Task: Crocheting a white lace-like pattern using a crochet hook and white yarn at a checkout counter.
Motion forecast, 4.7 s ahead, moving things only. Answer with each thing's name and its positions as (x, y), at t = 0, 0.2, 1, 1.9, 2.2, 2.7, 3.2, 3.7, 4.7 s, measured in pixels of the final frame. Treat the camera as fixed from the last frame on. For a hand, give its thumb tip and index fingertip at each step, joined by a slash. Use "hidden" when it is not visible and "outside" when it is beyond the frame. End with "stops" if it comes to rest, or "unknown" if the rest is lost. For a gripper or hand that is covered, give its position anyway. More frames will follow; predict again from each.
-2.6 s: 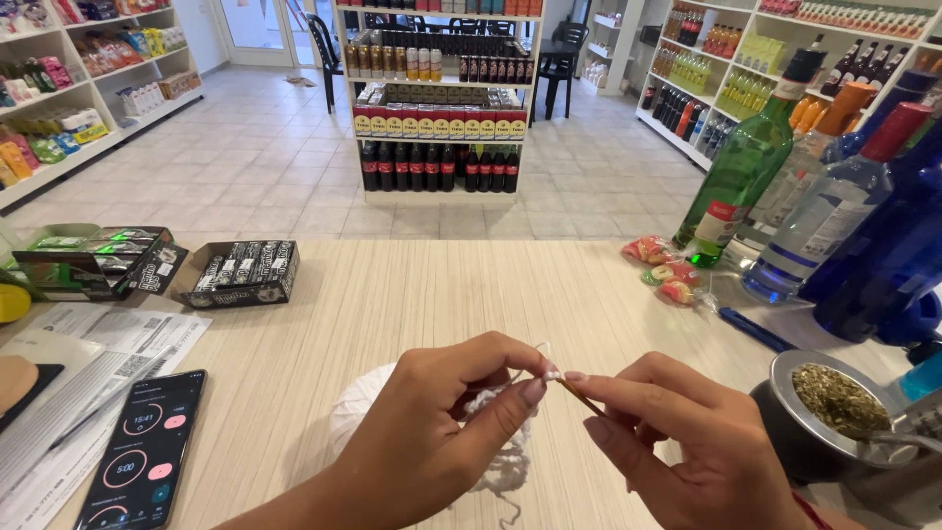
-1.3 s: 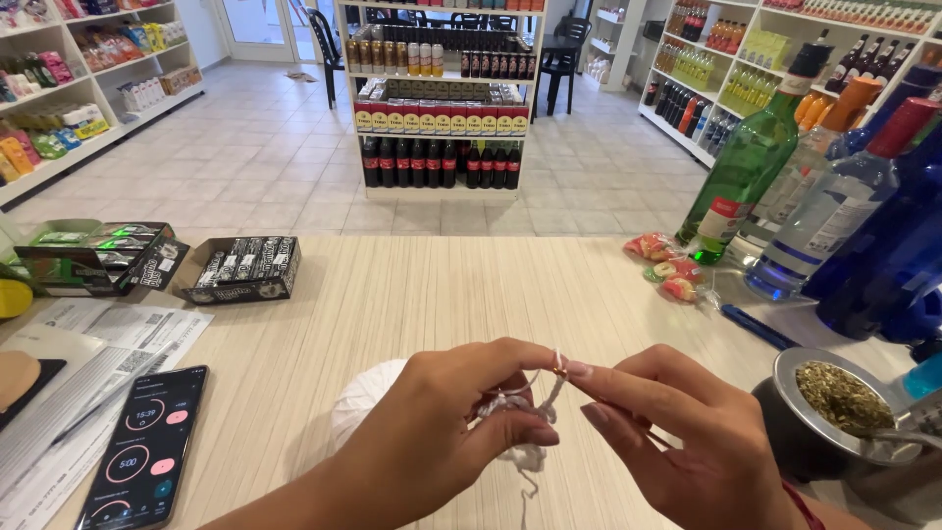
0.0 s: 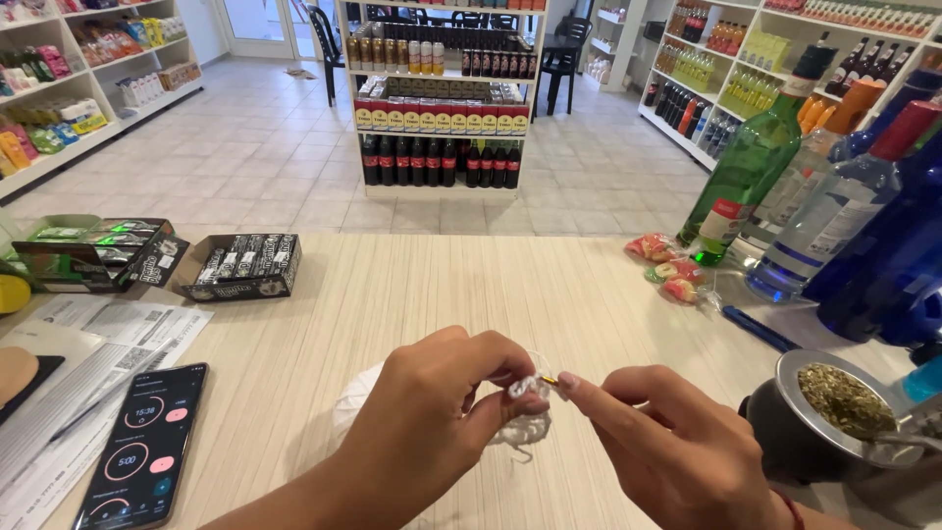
gold crochet hook: (565, 387) (559, 382) (567, 376) (573, 382) (574, 387) (555, 399) (558, 396) (562, 386) (576, 367)
white crocheted lace piece: (524, 414) (530, 389) (564, 394) (538, 408) (539, 417) (534, 436) (546, 427) (538, 410) (556, 373)
left hand: (539, 398)/(524, 386) (531, 371)/(521, 389) (561, 409)/(539, 419) (533, 385)/(532, 383) (530, 391)/(532, 396) (533, 405)/(520, 417) (553, 421)/(551, 397) (530, 397)/(553, 383) (537, 369)/(547, 351)
right hand: (597, 396)/(569, 384) (580, 391)/(558, 370) (589, 389)/(580, 376) (626, 386)/(579, 383) (612, 383)/(575, 380) (585, 400)/(554, 378) (581, 400)/(555, 378) (586, 395)/(564, 370) (592, 390)/(575, 361)

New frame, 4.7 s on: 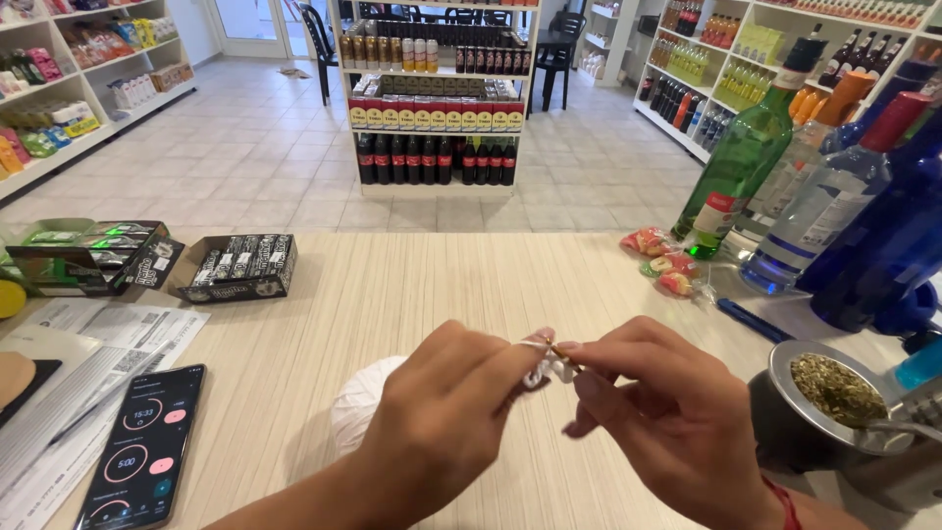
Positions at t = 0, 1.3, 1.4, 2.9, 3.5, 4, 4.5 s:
gold crochet hook: (568, 362) (577, 364) (579, 364) (562, 386) (564, 363) (558, 372) (576, 367)
white crocheted lace piece: (548, 368) (522, 402) (522, 401) (535, 395) (508, 335) (514, 385) (515, 404)
left hand: (529, 365)/(538, 346) (552, 385)/(541, 384) (550, 385)/(543, 387) (524, 394)/(535, 399) (516, 340)/(529, 315) (552, 383)/(545, 379) (553, 388)/(546, 392)
right hand: (584, 384)/(567, 356) (593, 369)/(592, 364) (609, 364)/(597, 361) (576, 395)/(547, 366) (573, 381)/(553, 356) (569, 387)/(571, 372) (614, 371)/(596, 366)

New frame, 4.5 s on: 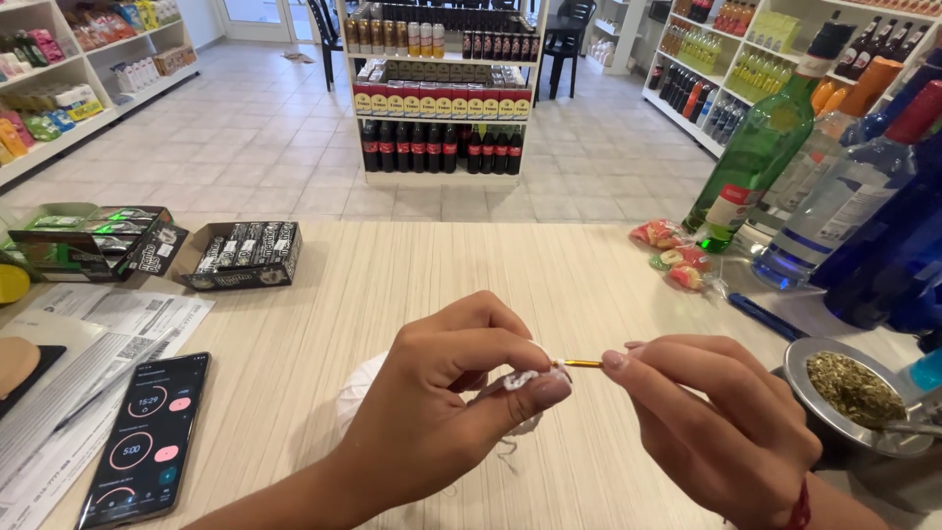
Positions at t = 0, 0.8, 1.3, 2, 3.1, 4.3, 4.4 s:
gold crochet hook: (589, 364) (588, 399) (554, 387) (564, 333) (571, 389) (469, 437) (452, 477)
white crocheted lace piece: (525, 400) (531, 425) (529, 395) (521, 344) (480, 420) hidden hidden
left hand: (565, 385)/(558, 388) (559, 411)/(559, 428) (532, 393)/(546, 407) (531, 339)/(536, 335) (517, 396)/(538, 408) (420, 431)/(434, 429) (409, 449)/(400, 457)
right hand: (629, 368)/(611, 363) (596, 399)/(578, 385) (588, 398)/(562, 382) (568, 348)/(562, 318) (640, 368)/(589, 370) (489, 456)/(473, 441) (460, 491)/(446, 471)

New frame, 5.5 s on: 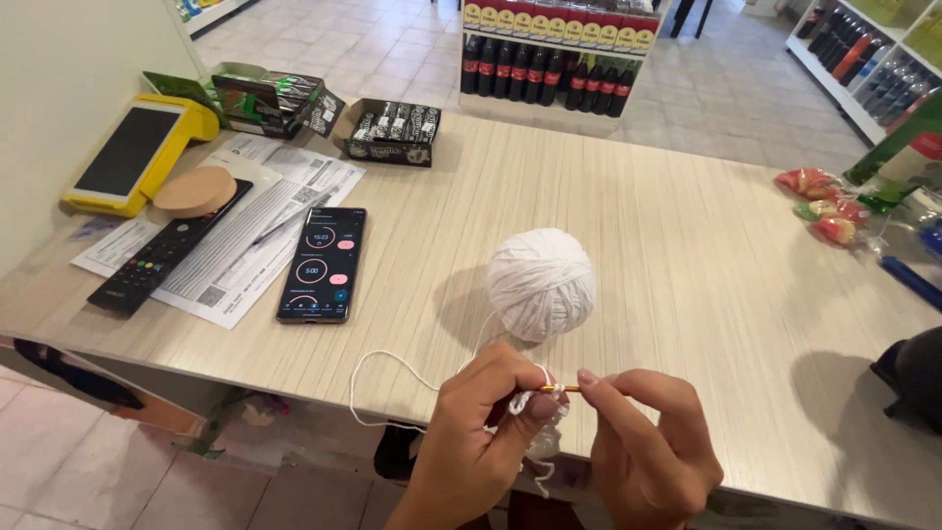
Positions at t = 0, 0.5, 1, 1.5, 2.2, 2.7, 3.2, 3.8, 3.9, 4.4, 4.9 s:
gold crochet hook: (575, 389) (600, 390) (597, 409) (594, 419) (588, 385) (609, 397) (614, 399) (602, 411) (596, 405) (591, 387) (601, 377)
white crocheted lace piece: (539, 427) (544, 428) (539, 443) (550, 448) (559, 434) (564, 425) (553, 442) (564, 436) (567, 434) (579, 405) (589, 378)
left hand: (553, 397)/(552, 399) (565, 396)/(564, 409) (550, 400)/(554, 427) (570, 409)/(569, 430) (576, 360)/(574, 363) (575, 390)/(585, 390) (563, 392)/(576, 402) (572, 405)/(584, 411) (570, 402)/(583, 410) (576, 377)/(576, 380) (583, 375)/(583, 365)
right hand: (599, 376)/(588, 377) (642, 374)/(614, 381) (646, 388)/(608, 399) (603, 427)/(594, 398) (610, 403)/(601, 385) (613, 402)/(614, 384) (651, 390)/(628, 396) (615, 420)/(600, 392) (613, 421)/(594, 395) (613, 407)/(605, 390) (620, 398)/(612, 382)

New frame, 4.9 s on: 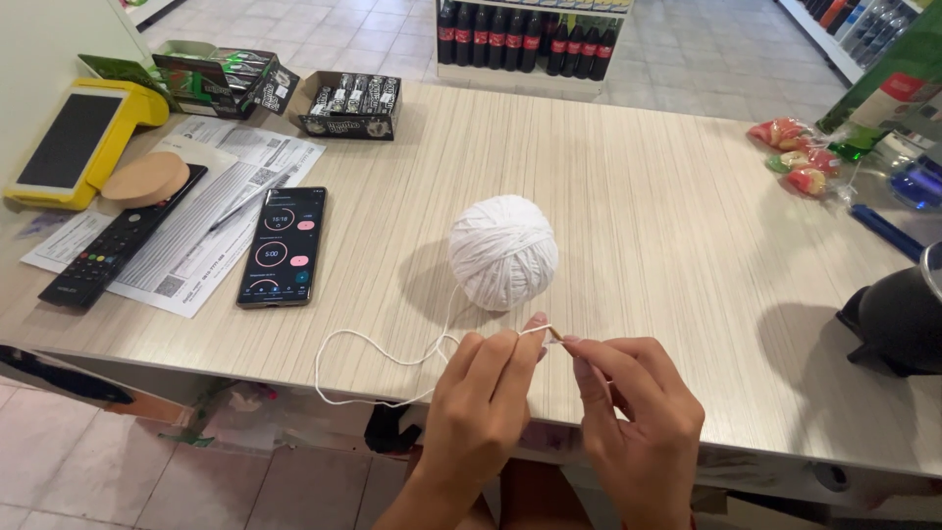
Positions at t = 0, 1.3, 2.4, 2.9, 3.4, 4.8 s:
gold crochet hook: (559, 339) (558, 380) (560, 376) (559, 363) (569, 339) (558, 361)
white crocheted lace piece: (546, 340) (498, 435) (544, 393) (535, 361) (527, 333) (532, 383)
left hand: (540, 337)/(539, 327) (524, 374)/(523, 392) (540, 380)/(553, 387) (542, 343)/(538, 354) (549, 332)/(543, 334) (525, 368)/(526, 366)
right hand: (579, 358)/(570, 343) (597, 357)/(573, 366) (586, 390)/(563, 367) (591, 373)/(573, 359) (598, 351)/(584, 339) (597, 355)/(558, 353)

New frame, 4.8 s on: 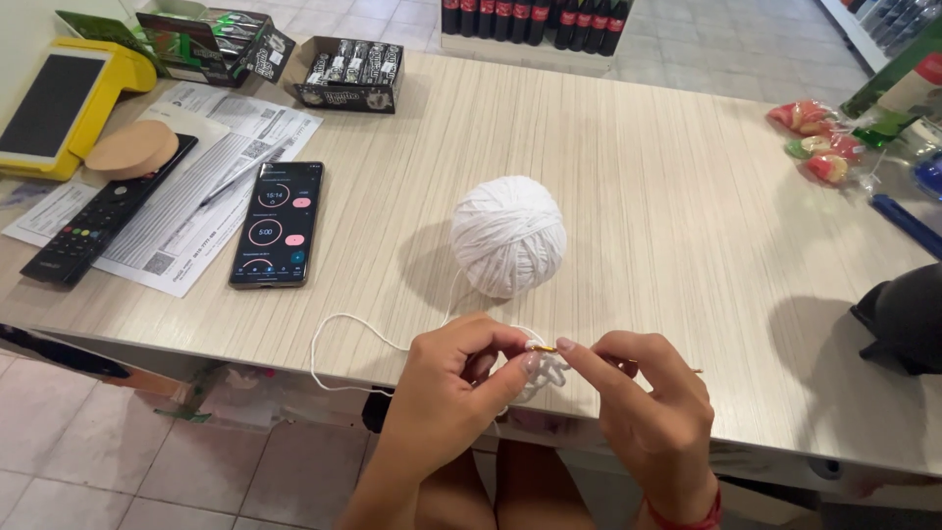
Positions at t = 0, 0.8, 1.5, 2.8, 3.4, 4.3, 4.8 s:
gold crochet hook: (568, 352) (549, 333) (556, 349) (551, 347) (546, 349) stops
white crocheted lace piece: (540, 374) (534, 334) (533, 380) (524, 369) (522, 376) (535, 362) (533, 371)
left hand: (534, 359)/(535, 356) (518, 327)/(521, 316) (527, 354)/(526, 359) (534, 362)/(536, 344) (542, 372)/(540, 369) (534, 354)/(540, 346) (538, 364)/(548, 348)
right hand: (610, 347)/(569, 345) (564, 349)/(559, 337) (583, 352)/(565, 351) (572, 344)/(563, 341) (570, 334)/(549, 341) (561, 353)/(555, 345) (569, 352)/(550, 336)

